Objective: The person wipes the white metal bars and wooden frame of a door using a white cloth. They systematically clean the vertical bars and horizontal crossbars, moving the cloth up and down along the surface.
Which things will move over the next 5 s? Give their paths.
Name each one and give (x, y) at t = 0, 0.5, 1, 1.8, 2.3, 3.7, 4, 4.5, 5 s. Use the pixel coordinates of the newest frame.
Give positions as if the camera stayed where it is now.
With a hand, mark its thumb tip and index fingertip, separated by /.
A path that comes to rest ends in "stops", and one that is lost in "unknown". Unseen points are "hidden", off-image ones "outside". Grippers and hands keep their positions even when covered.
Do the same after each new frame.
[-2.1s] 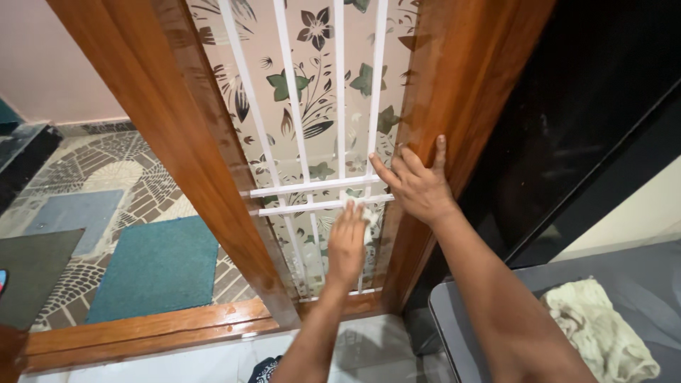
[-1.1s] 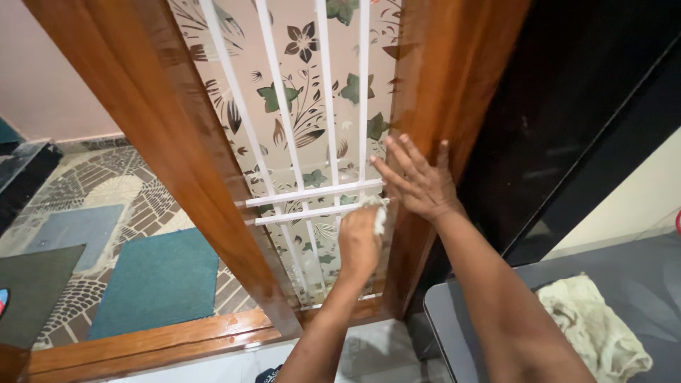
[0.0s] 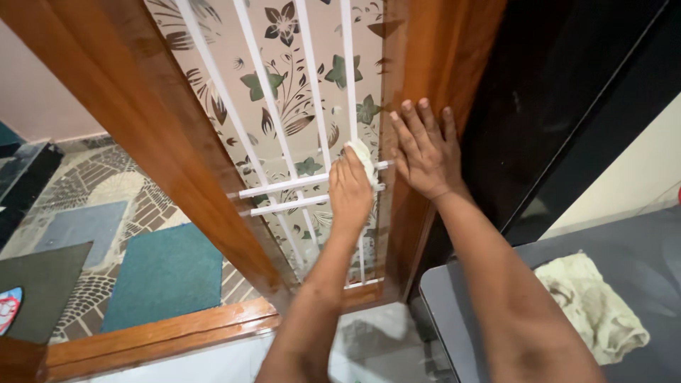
small white wiping cloth: (362, 160) (364, 160) (369, 164) (284, 205) (300, 199) (295, 201) (289, 196) (334, 195) (346, 195)
left hand: (358, 171)/(348, 146) (370, 181)/(356, 149) (368, 185)/(373, 165) (290, 224)/(281, 203) (312, 207)/(294, 188) (316, 214)/(310, 192) (302, 217)/(305, 197) (343, 200)/(323, 169) (332, 198)/(337, 192)
right hand: (396, 144)/(396, 113) (396, 144)/(397, 112) (394, 145)/(397, 112) (395, 146)/(398, 113) (395, 146)/(398, 113) (390, 145)/(382, 123) (390, 145)/(381, 122) stops

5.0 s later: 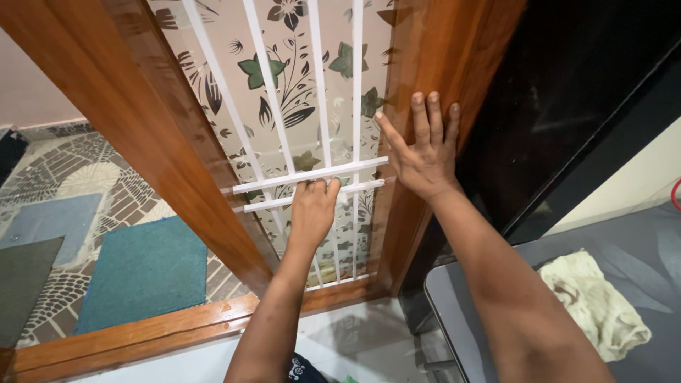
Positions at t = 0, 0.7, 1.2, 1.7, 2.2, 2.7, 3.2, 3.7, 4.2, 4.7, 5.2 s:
small white wiping cloth: (344, 191) (364, 190) (372, 182) (373, 189) (385, 205) (359, 186) (366, 191) (275, 201) (265, 192) (255, 167) (256, 161)
left hand: (329, 194)/(334, 188) (352, 199)/(358, 182) (359, 187)/(364, 175) (357, 195)/(363, 177) (375, 214)/(380, 189) (382, 194)/(378, 172) (369, 207)/(372, 181) (277, 221)/(265, 196) (274, 200)/(273, 185) (256, 178)/(249, 156) (281, 174)/(231, 146)
right hand: (390, 136)/(379, 113) (389, 137)/(378, 113) (390, 137)/(379, 112) (391, 137)/(379, 114) (391, 139)/(377, 115) (388, 136)/(379, 114) (385, 140)/(380, 119) (386, 139)/(383, 121) stops

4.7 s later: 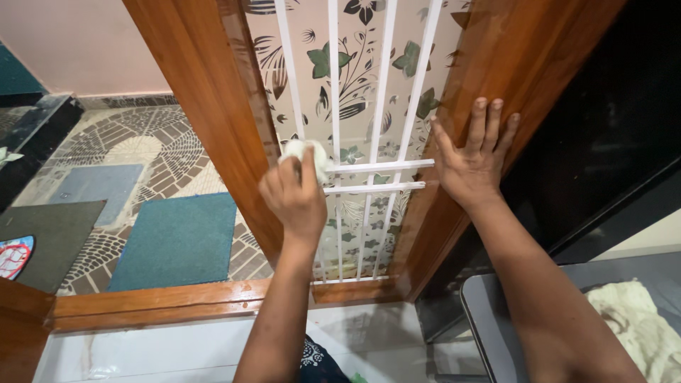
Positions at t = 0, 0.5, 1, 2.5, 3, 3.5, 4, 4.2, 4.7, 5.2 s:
small white wiping cloth: (306, 155) (306, 149) (305, 144) hidden (358, 112) (382, 136) (412, 132) (420, 83) (418, 103) (393, 182)
left hand: (305, 166)/(303, 144) (328, 165)/(286, 132) (320, 148)/(291, 136) unknown
right hand: (438, 139)/(435, 125) (440, 140)/(437, 126) (440, 140)/(438, 129) (438, 137)/(438, 123) (442, 138)/(439, 123) (442, 138)/(437, 119) (444, 139)/(446, 109) (441, 139)/(448, 107) (443, 146)/(442, 115) (439, 145)/(442, 114)

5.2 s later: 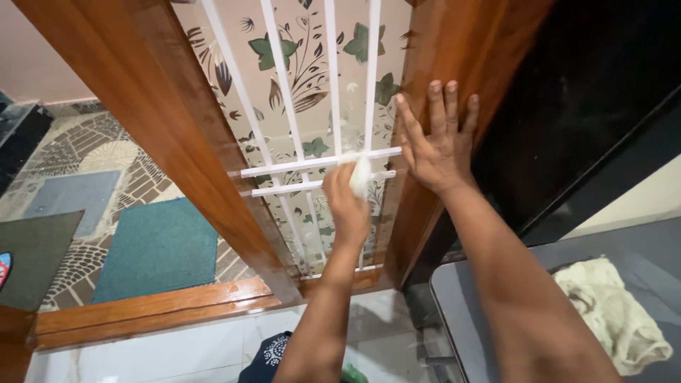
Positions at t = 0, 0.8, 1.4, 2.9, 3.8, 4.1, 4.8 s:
small white wiping cloth: (360, 176) (306, 189) (322, 228) (303, 236) (348, 217) (352, 231) (358, 205)
left hand: (352, 188)/(345, 164) (318, 192)/(316, 185) (328, 235)/(321, 227) (305, 239)/(297, 234) (346, 223)/(343, 215) (349, 231)/(347, 222) (355, 209)/(350, 205)

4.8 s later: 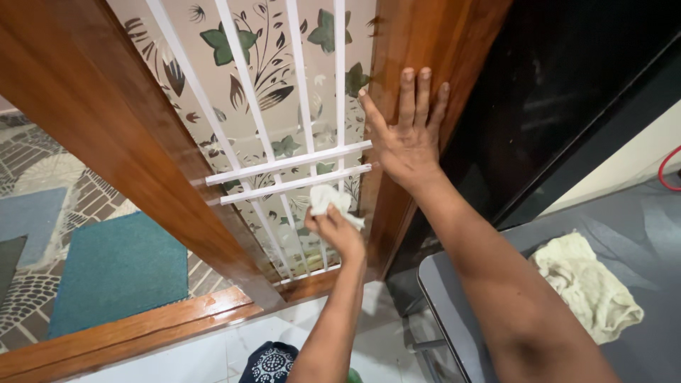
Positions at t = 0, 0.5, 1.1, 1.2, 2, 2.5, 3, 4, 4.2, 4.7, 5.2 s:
small white wiping cloth: (332, 202) (345, 185) (345, 180) (341, 178) (344, 239) (335, 196) (357, 212) (270, 228) (248, 217) (235, 211) (242, 204)
left hand: (329, 207)/(323, 203) (343, 189)/(330, 180) (347, 177)/(334, 167) (348, 174)/(334, 165) (339, 233)/(338, 226) (332, 190)/(323, 182) (357, 217)/(356, 204) (280, 240)/(265, 227) (240, 219)/(246, 210) (248, 235)/(228, 221) (253, 204)/(242, 207)

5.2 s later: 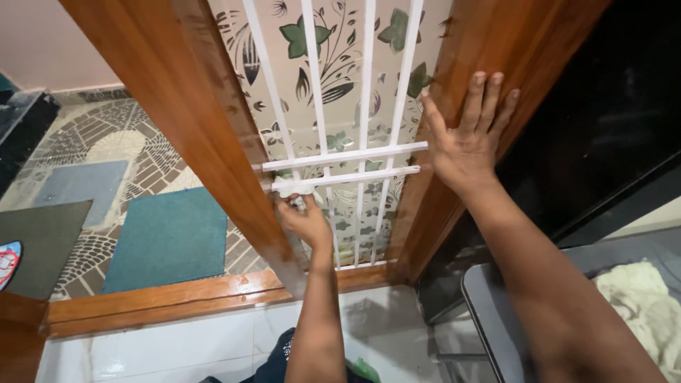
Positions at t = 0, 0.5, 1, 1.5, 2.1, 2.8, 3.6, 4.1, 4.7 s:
small white wiping cloth: (297, 193) (307, 214) (301, 193) (304, 219) (336, 187) (340, 207) (341, 210) (361, 202) (363, 198)
left hand: (307, 194)/(296, 195) (312, 221)/(299, 211) (311, 193)/(297, 190) (312, 224)/(306, 225) (337, 188)/(318, 180) (341, 210)/(329, 199) (343, 217)/(334, 209) (363, 209)/(351, 199) (362, 202)/(356, 194)

